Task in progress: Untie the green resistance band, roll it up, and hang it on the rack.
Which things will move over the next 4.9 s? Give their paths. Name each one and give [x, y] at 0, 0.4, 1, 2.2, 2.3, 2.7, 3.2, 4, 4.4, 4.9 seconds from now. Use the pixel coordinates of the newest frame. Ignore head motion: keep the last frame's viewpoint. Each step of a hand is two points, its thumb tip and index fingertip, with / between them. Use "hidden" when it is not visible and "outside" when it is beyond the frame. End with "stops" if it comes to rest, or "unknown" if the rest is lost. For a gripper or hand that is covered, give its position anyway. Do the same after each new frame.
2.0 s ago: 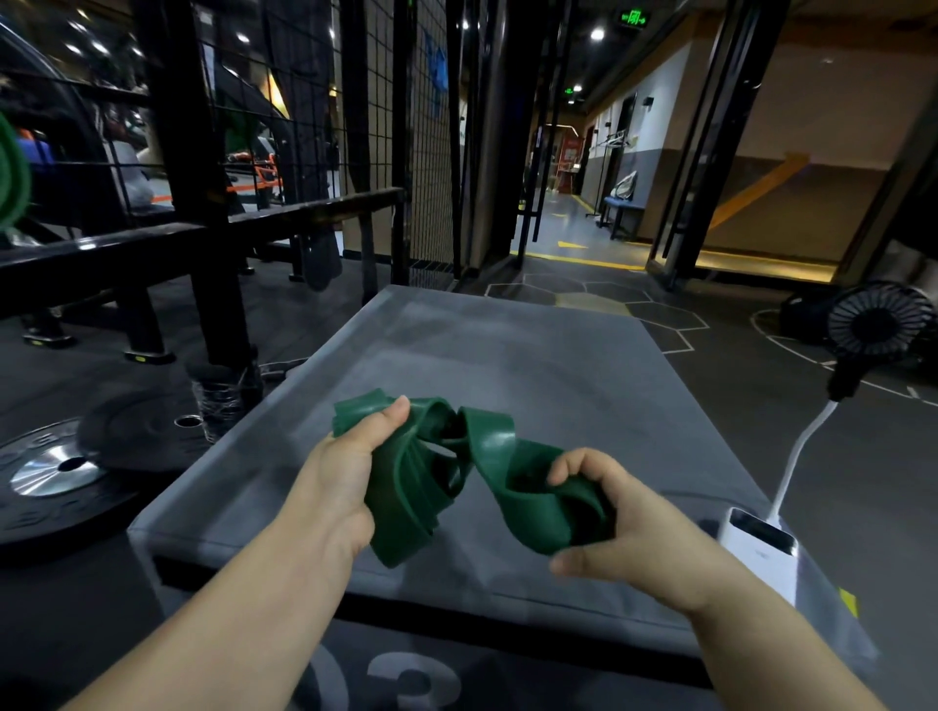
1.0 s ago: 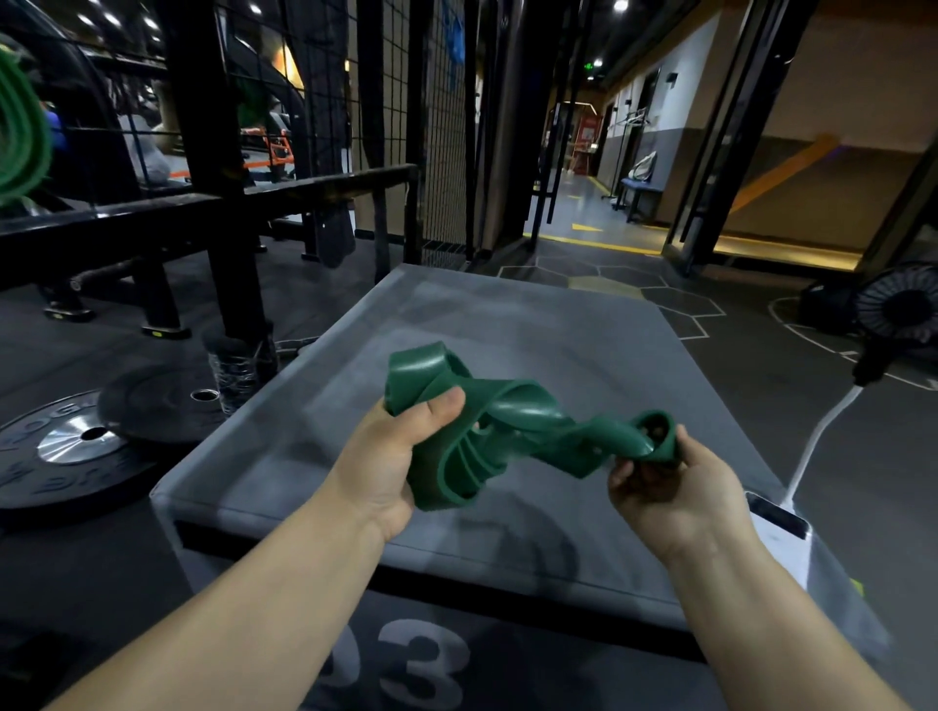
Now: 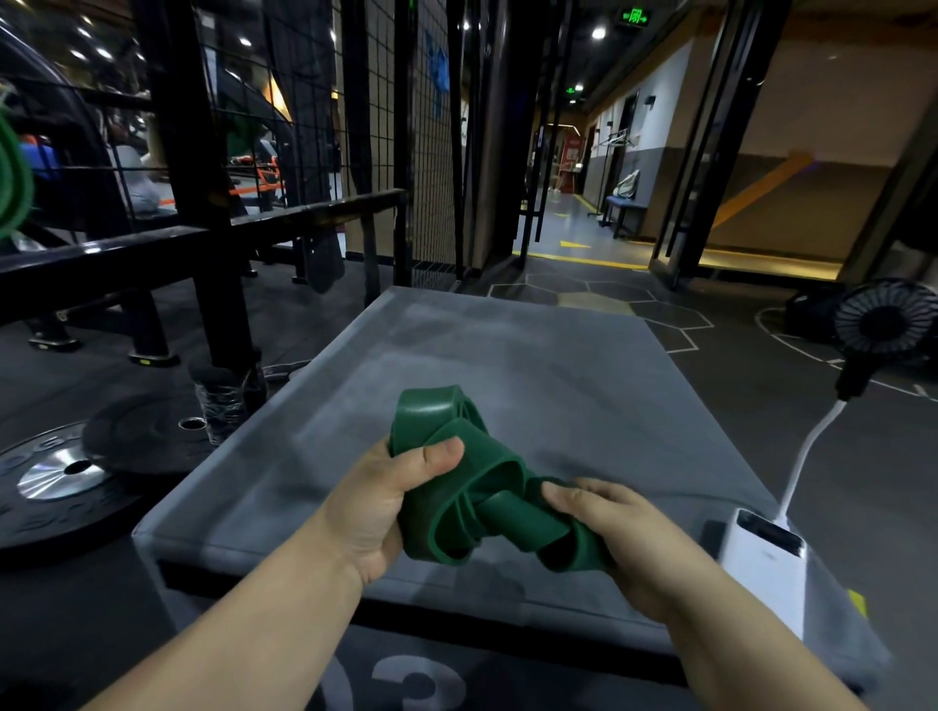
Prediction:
dark green resistance band: [469, 487] [466, 448] [445, 445] [475, 516] [484, 530] [490, 534] [488, 520] [495, 488] [494, 500] [529, 524]
left hand: [478, 463]/[485, 441] [415, 415]/[442, 403] [377, 377]/[392, 394] [470, 451]/[489, 461] [491, 471]/[505, 474] [508, 480]/[509, 472] [517, 503]/[513, 478] [542, 462]/[513, 448] [546, 478]/[515, 476] [591, 556]/[549, 465]
right hand: [536, 494]/[526, 509] [649, 466]/[646, 437] [585, 532]/[616, 509] [586, 488]/[551, 438] [567, 501]/[528, 458] [563, 524]/[535, 488] [582, 480]/[599, 447] [544, 494]/[520, 470] [525, 475]/[494, 477] [524, 499]/[514, 473]

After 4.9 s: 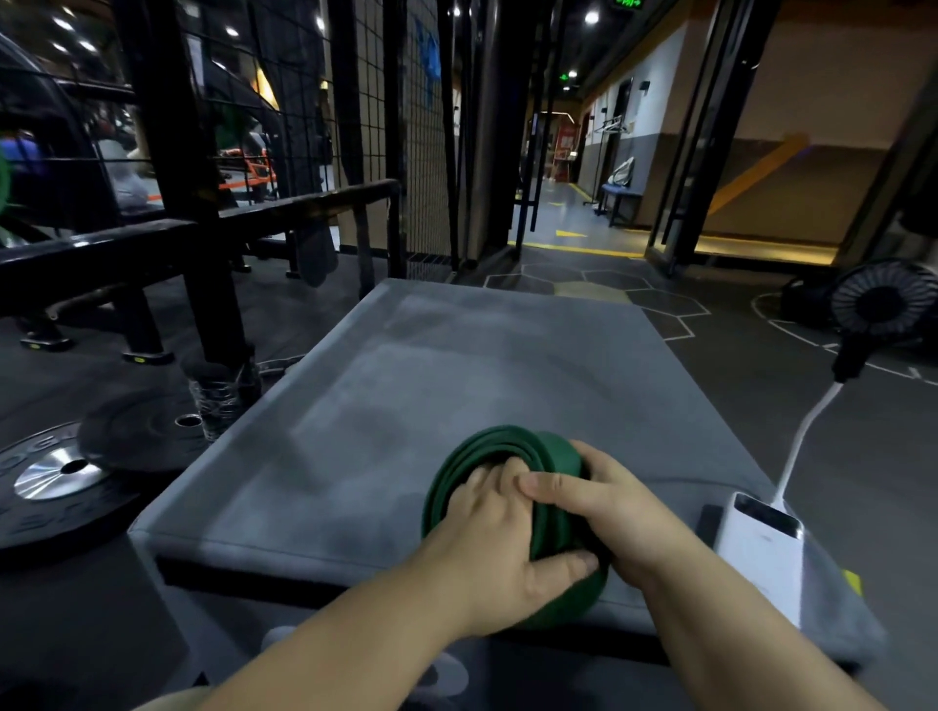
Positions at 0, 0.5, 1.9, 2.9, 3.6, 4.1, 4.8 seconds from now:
dark green resistance band: [528, 513] [537, 551] [284, 445] outside outside outside outside
left hand: [590, 543]/[547, 453] [521, 547]/[502, 420] [274, 381]/[263, 359] unknown
right hand: [522, 488]/[511, 462] [546, 514]/[529, 466] [276, 421]/[337, 305] unknown

